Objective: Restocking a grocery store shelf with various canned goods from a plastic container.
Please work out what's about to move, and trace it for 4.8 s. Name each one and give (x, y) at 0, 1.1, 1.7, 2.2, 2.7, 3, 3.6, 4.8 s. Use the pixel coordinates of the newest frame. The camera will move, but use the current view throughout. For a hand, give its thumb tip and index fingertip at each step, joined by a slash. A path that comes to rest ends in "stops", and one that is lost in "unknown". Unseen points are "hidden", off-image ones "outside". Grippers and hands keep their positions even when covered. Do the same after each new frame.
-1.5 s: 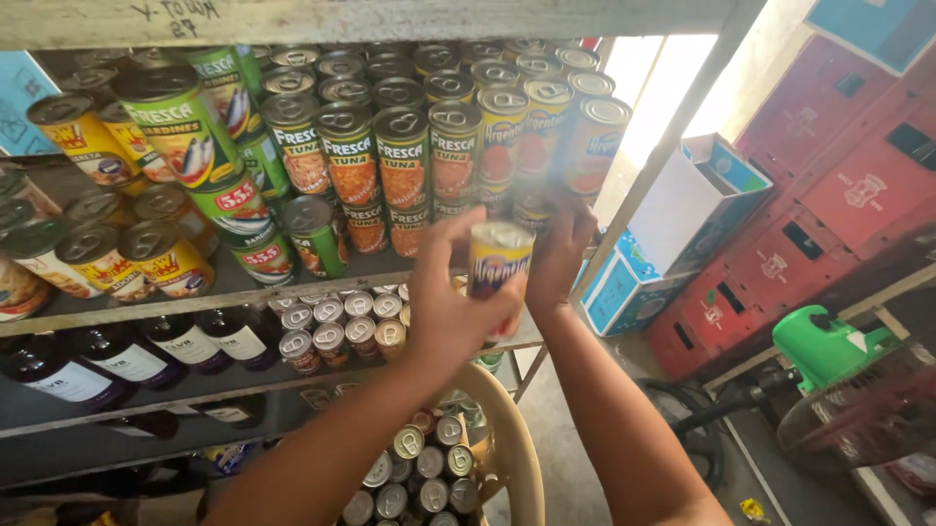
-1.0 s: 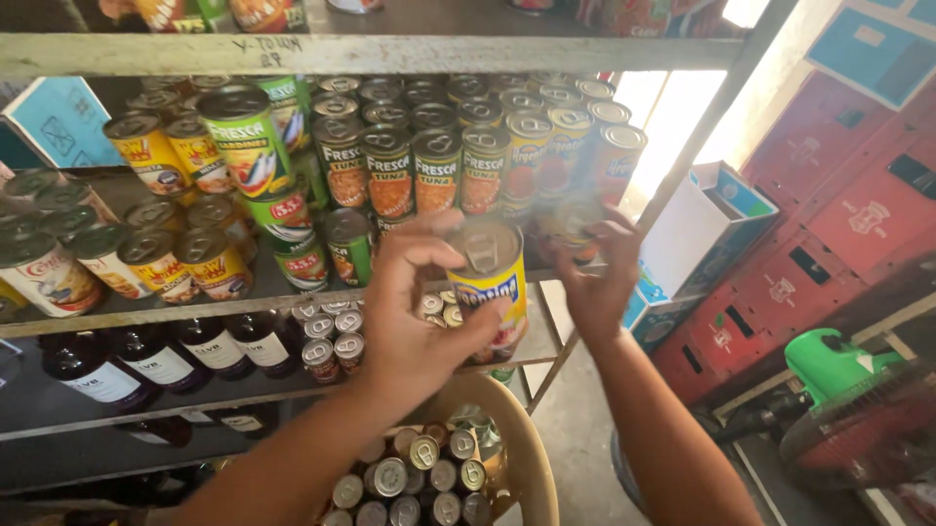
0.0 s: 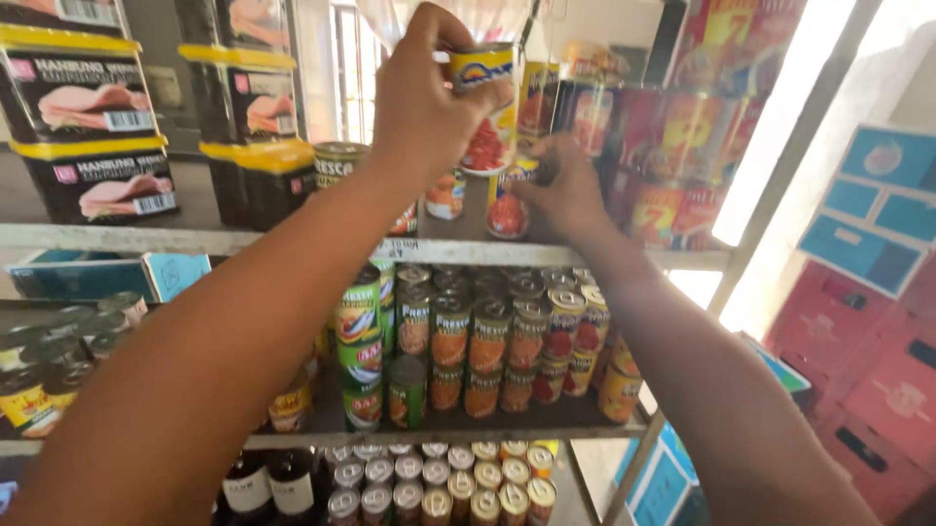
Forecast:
yellow Argentina corned beef can: (484, 110) (510, 96) (507, 93) (500, 94) (514, 96) (521, 95) (524, 94) (534, 98)
yellow Argentina corned beef can: (512, 197) (497, 199) (500, 190) (499, 189) (504, 189) (514, 186) (509, 184) (530, 173)
left hand: (508, 83)/(464, 47) (511, 153)/(479, 103) (512, 145)/(476, 120) (508, 148)/(495, 125) (517, 152)/(490, 124) (528, 145)/(497, 127) (524, 145)/(498, 124) (538, 141)/(510, 128)
right hand: (509, 188)/(538, 155) (509, 165)/(507, 148) (511, 200)/(518, 201) (502, 211)/(526, 204) (507, 212)/(525, 199) (501, 212)/(519, 205) (516, 210)/(520, 193) (489, 232)/(492, 203)

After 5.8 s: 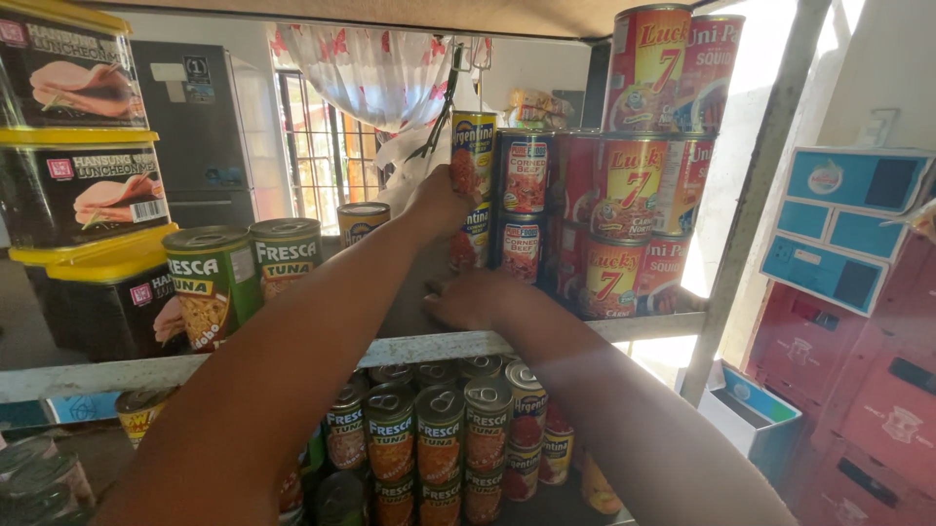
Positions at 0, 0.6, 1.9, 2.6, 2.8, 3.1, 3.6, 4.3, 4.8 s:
yellow Argentina corned beef can: (471, 238) (469, 237) (482, 294) (482, 294) (482, 294) (482, 294) (482, 294) (482, 294) hidden
yellow Argentina corned beef can: (526, 406) (526, 406) (526, 406) (542, 423) (536, 415) (534, 418) (555, 457) outside (486, 282)
yellow Argentina corned beef can: (522, 470) (522, 470) (522, 470) hidden hidden hidden (552, 500) (552, 484) (650, 419)
left hand: (479, 197)/(461, 179) (479, 195)/(462, 178) (478, 347)/(487, 331) (541, 423)/(534, 392) (542, 432)/(539, 389) (538, 432)/(535, 396) (557, 472)/(549, 439) outside (498, 256)/(454, 229)
right hand: (424, 302)/(429, 286) (424, 302)/(427, 284) (558, 355)/(550, 335) outside/(566, 484) (529, 497)/(543, 473) (507, 488)/(539, 444) (515, 477)/(527, 461) (529, 496)/(552, 477) (623, 451)/(710, 419)

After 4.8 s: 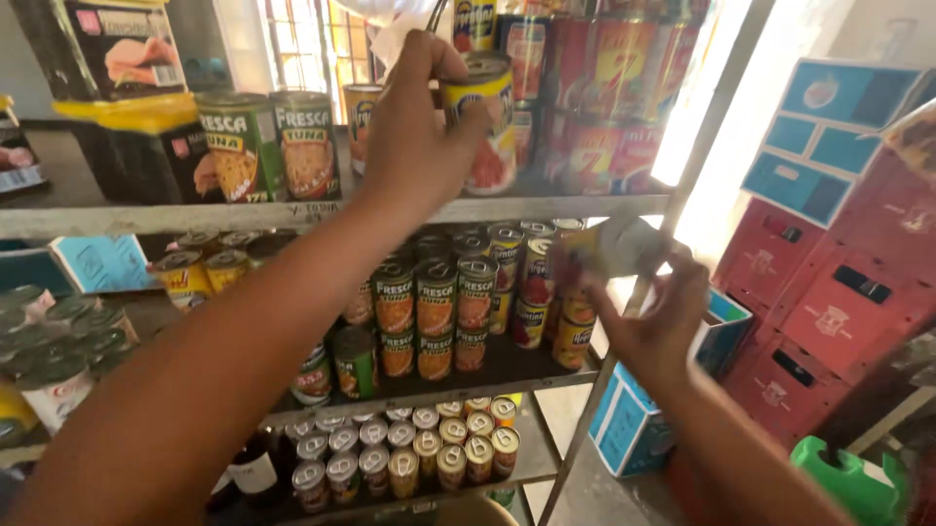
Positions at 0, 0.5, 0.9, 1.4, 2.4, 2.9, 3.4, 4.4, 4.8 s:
yellow Argentina corned beef can: (480, 126) (456, 133) (460, 130) (467, 132) (463, 136) hidden hidden (422, 131) (422, 131)
yellow Argentina corned beef can: (607, 251) (505, 38) (471, 27) (464, 41) (469, 44) (477, 47) stops
green Fresca tuna adobo can: (241, 148) (241, 148) (241, 148) (241, 148) (241, 148) (241, 148) (241, 148) (210, 153) (171, 149)
Fresca tuna hot and spicy can: (307, 145) (307, 145) (307, 145) (307, 145) (307, 145) (307, 145) (307, 145) (286, 148) (260, 147)
left hand: (491, 104)/(454, 77) (465, 110)/(432, 69) (475, 120)/(433, 71) (481, 133)/(446, 98) (483, 112)/(441, 97) (472, 90)/(434, 31) (379, 156)/(386, 78) (209, 205)/(164, 92) (174, 203)/(135, 89)
right hand: (584, 281)/(653, 249) (485, 41)/outside (456, 16)/outside (445, 31)/outside (456, 36)/outside (461, 86)/(481, 35) (439, 138)/(431, 102) (241, 179)/(249, 88) (212, 180)/(223, 84)

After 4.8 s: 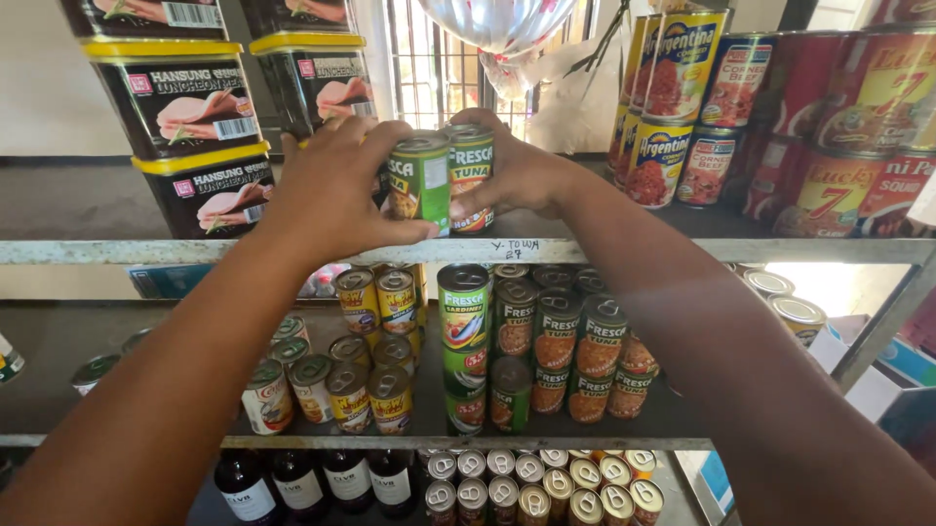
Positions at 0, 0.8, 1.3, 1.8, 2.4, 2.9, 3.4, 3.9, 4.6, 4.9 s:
pair of black luncheon meat tubs with yellow lids: (314, 56) (324, 54) (330, 50) (325, 48) (366, 9) (40, 65) outside (70, 131) (64, 138) (64, 138)
black luncheon meat tub with yellow lid: (360, 187) (360, 187) (360, 187) (360, 187) (360, 187) (360, 187) (360, 187) (360, 187) (348, 173) (340, 173)
left hand: (427, 238)/(407, 133) (367, 113)/(301, 53) (346, 69)/outside (358, 26)/outside (396, 28)/outside (60, 118)/outside (1, 154)/outside (93, 147)/outside (373, 209)/(338, 129) (377, 212)/(339, 136)
right hand: (455, 216)/(456, 121) (456, 214)/(454, 121) (448, 215)/(462, 110) (439, 208)/(467, 81) (436, 210)/(457, 95) (444, 208)/(461, 121) (443, 209)/(458, 123) (445, 208)/(458, 122) (439, 203)/(447, 118) (433, 207)/(439, 122)

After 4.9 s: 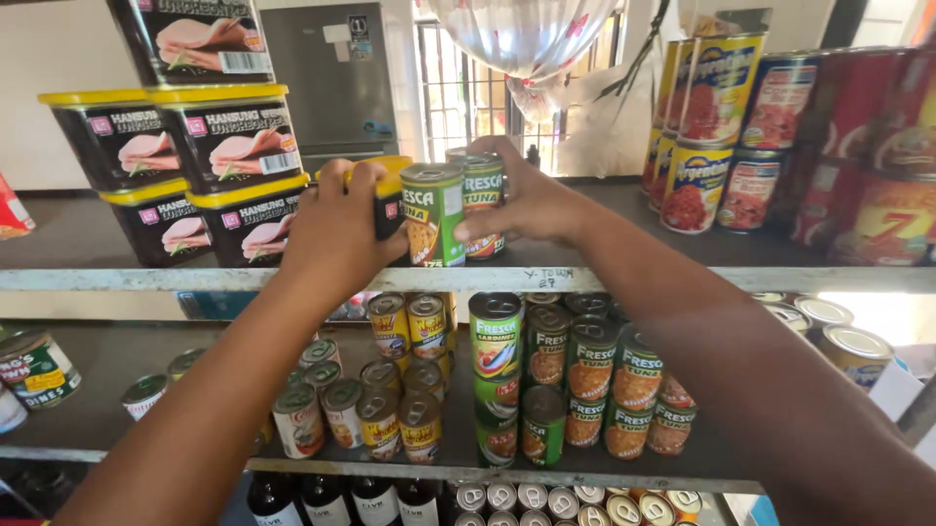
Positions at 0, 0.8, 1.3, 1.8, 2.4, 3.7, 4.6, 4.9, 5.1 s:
yellow Argentina corned beef can: hidden hidden (797, 340) (797, 340) (807, 347) (795, 424) outside (826, 215) (756, 199)
yellow Argentina corned beef can: hidden hidden (768, 391) (768, 391) (806, 433) (858, 488) (923, 442) outside outside
green Fresca tuna adobo can: (433, 215) (411, 208) (420, 210) stops
Fresca tuna hot and spicy can: (481, 203) (456, 195) stops
left hand: (407, 239)/(373, 168) (385, 228)/(357, 161) (413, 231)/(439, 178) (824, 465)/(828, 416) (801, 349)/(806, 326) (815, 435)/(794, 406) outside (871, 192)/(837, 147) (793, 177)/(759, 142)
right hand: (461, 233)/(467, 152) (443, 228)/(447, 144) (558, 276)/(597, 207) (865, 444)/(877, 423) (785, 468)/(802, 438) (821, 505)/(841, 491) (883, 475)/(893, 443) outside (934, 167)/outside

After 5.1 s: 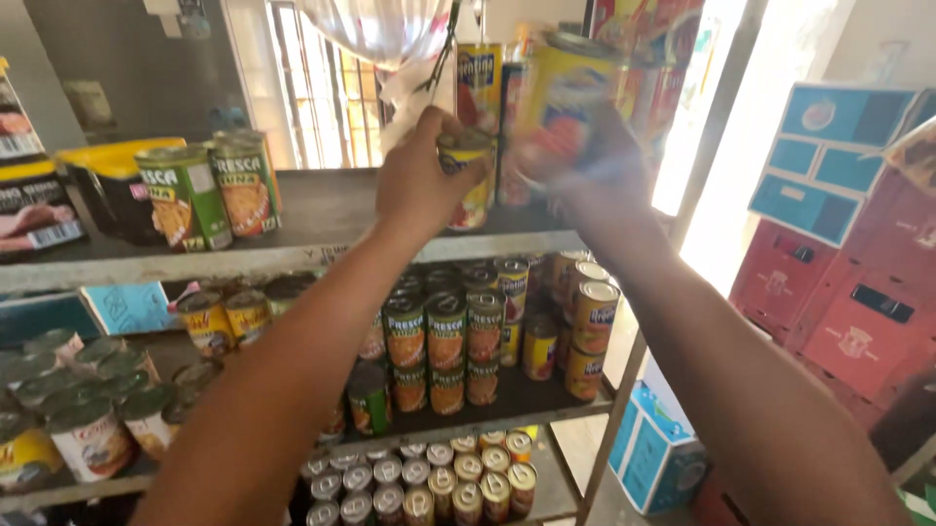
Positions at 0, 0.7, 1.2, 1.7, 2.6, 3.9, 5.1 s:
yellow Argentina corned beef can: (465, 181) (463, 187) (465, 187) (459, 188) (402, 183) (427, 144) (432, 142)
yellow Argentina corned beef can: (567, 105) (468, 86) (468, 85) (465, 89) (397, 86) (424, 75) (429, 70)
left hand: (489, 163)/(460, 133) (482, 184)/(453, 156) (486, 185)/(447, 157) (481, 180)/(439, 153) (415, 178)/(381, 150) (439, 151)/(410, 131) (443, 141)/(415, 121)
right hand: (525, 152)/(553, 105) (441, 112)/(472, 91) (446, 131)/(462, 95) (441, 141)/(455, 123) (376, 134)/(401, 119) (411, 211)/(418, 211) (406, 212)/(408, 209)

